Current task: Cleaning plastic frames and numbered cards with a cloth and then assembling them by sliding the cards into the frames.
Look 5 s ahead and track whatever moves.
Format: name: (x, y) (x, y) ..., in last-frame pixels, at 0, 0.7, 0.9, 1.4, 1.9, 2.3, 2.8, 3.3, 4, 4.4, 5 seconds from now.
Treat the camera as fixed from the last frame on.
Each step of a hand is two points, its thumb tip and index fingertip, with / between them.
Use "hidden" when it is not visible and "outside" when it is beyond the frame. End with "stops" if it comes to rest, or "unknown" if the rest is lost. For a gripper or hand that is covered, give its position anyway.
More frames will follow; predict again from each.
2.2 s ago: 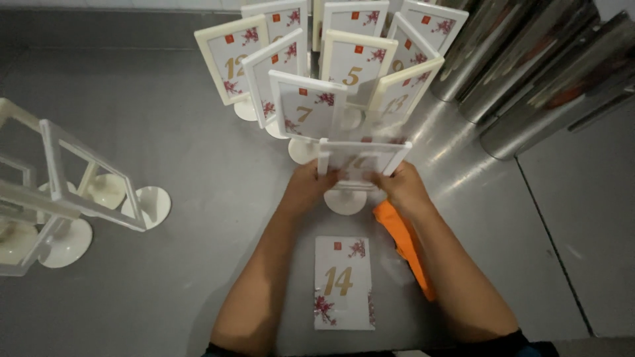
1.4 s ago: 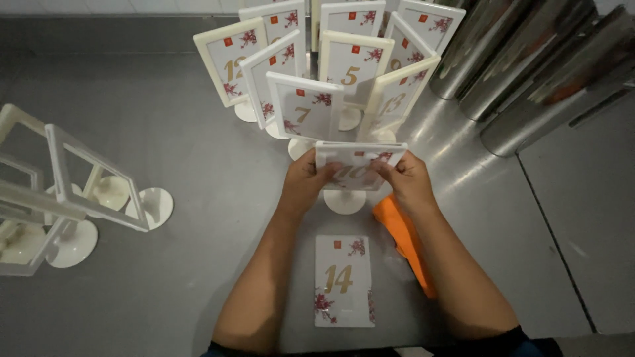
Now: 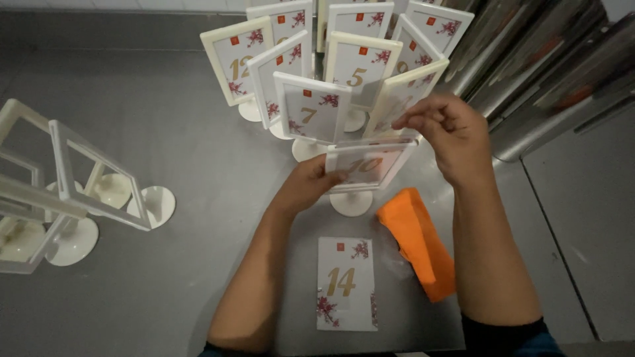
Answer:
white plastic stand frame: (367, 167) (369, 170) (368, 173) (370, 176) (371, 177) (372, 175) (338, 179) (341, 180) (349, 184) (350, 183) (355, 188)
floral number 10 card: (366, 166) (367, 170) (366, 173) (367, 177) (369, 177) (372, 173) (335, 178) (340, 179) (345, 184) (346, 183) (351, 189)
clear plastic sheet: (382, 114) (382, 114) (378, 118) (380, 124) (381, 123) (390, 118) (419, 116) (413, 117) (397, 118) (399, 120) (405, 130)
left hand: (346, 174)/(351, 158) (347, 135)/(352, 129) (346, 142)/(350, 134) (340, 152)/(353, 151) (343, 156)/(346, 147) (343, 164)/(345, 154) (311, 155)/(314, 143) (332, 171)/(324, 162) (324, 173)/(328, 165) (323, 174)/(329, 163) (331, 183)/(334, 173)
right hand: (417, 122)/(413, 111) (406, 127)/(405, 122) (405, 133)/(404, 126) (409, 135)/(408, 133) (412, 134)/(407, 133) (431, 114)/(428, 115) (484, 98)/(478, 100) (458, 110)/(466, 104) (432, 113)/(439, 107) (434, 116)/(438, 109) (451, 118)/(454, 112)

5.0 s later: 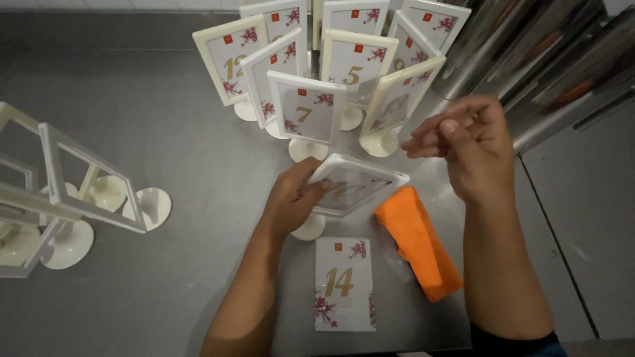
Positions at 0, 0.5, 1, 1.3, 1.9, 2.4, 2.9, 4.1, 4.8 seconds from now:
white plastic stand frame: (352, 188) (354, 189) (347, 184) (347, 182) (347, 181) (350, 181) (341, 159) (370, 149) (358, 165)
floral number 10 card: (348, 189) (349, 190) (342, 183) (341, 182) (343, 180) (347, 181) (341, 155) (369, 145) (359, 154)
clear plastic sheet: (402, 129) (399, 128) (377, 125) (367, 126) (366, 118) (438, 103) (419, 195) hidden (444, 171)
left hand: (327, 184)/(331, 174) (331, 183)/(330, 174) (321, 176)/(326, 169) (320, 173)/(323, 164) (319, 173)/(324, 162) (327, 178)/(334, 161) (318, 162)/(324, 154) (370, 198)/(366, 165) (327, 174)/(334, 161)
right hand: (449, 117)/(451, 110) (439, 119)/(442, 111) (417, 136)/(414, 123) (391, 145)/(385, 140) (384, 136)/(380, 133) (477, 97)/(482, 86) (414, 159)/(397, 158) (385, 168)/(376, 168) (469, 137)/(439, 144)

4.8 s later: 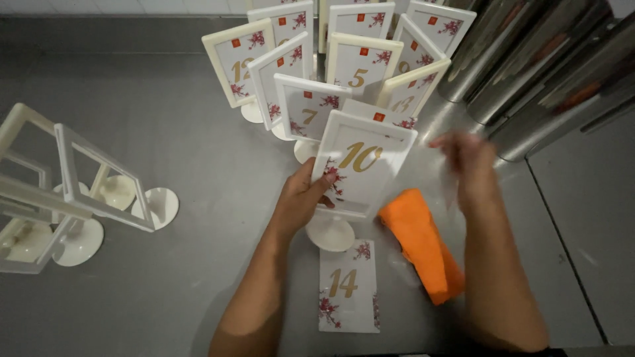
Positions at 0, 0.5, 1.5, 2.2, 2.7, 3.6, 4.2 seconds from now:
white plastic stand frame: (361, 168) (361, 179) (366, 177) (362, 173) (362, 176) (357, 178) (356, 185)
floral number 10 card: (362, 157) (366, 169) (367, 172) (364, 167) (362, 172) (356, 178) (354, 186)
clear plastic sheet: (447, 174) (456, 130) (400, 127) (389, 111) (388, 116) (361, 168) hidden
left hand: (331, 176)/(337, 163) (332, 184)/(340, 174) (333, 183)/(341, 177) (334, 182)/(339, 174) (332, 183)/(338, 178) (332, 184)/(337, 171) (333, 191)/(337, 181)
right hand: (472, 140)/(442, 148) (482, 113)/(496, 110) (430, 135)/(434, 122) (411, 128)/(416, 110) (430, 114)/(418, 108) (402, 143)/(386, 126) (370, 187)/(368, 175)

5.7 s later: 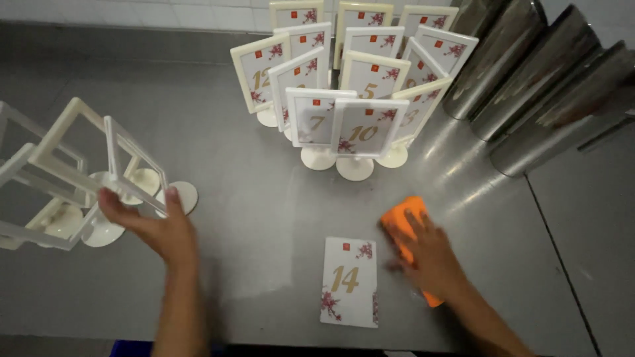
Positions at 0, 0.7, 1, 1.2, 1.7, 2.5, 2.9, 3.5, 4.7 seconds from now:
empty white plastic stand frame: (139, 167) (322, 167) (391, 174) (376, 179) (361, 185) (362, 180) (356, 179) stops
orange cloth: (412, 243) (473, 271) (473, 274) (473, 274) (471, 258) (343, 256) (372, 240) (399, 221) (387, 240)
left hand: (170, 192)/(114, 190) (303, 203)/(310, 183) (360, 189)/(378, 175) (335, 185)/(374, 170) (312, 195)/(376, 174) (319, 188)/(375, 173) (307, 183)/(370, 170) stops
right hand: (398, 257)/(394, 218) (429, 254)/(444, 217) (415, 216)/(424, 191) (401, 222)/(407, 197) (416, 253)/(442, 228) (346, 280)/(335, 257) (389, 264)/(379, 233) (394, 247)/(394, 218) (406, 254)/(389, 231)

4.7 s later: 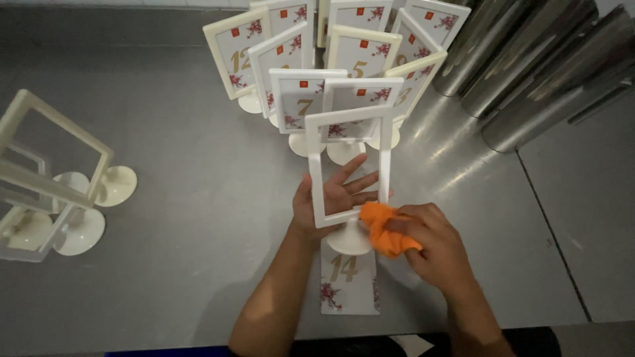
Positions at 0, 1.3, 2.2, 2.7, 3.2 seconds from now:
empty white plastic stand frame: (350, 167) (350, 176) (350, 173) (371, 193) (372, 198)
orange cloth: (388, 229) (384, 191) (396, 190) (374, 156) (376, 161)
left hand: (304, 172)/(366, 156) (303, 176)/(369, 164) (301, 174)/(368, 160) (334, 185)/(381, 183) (335, 188)/(381, 186)
right hand: (406, 242)/(389, 219) (386, 214)/(393, 178) (401, 219)/(394, 184) (382, 190)/(371, 156) (385, 192)/(370, 163)

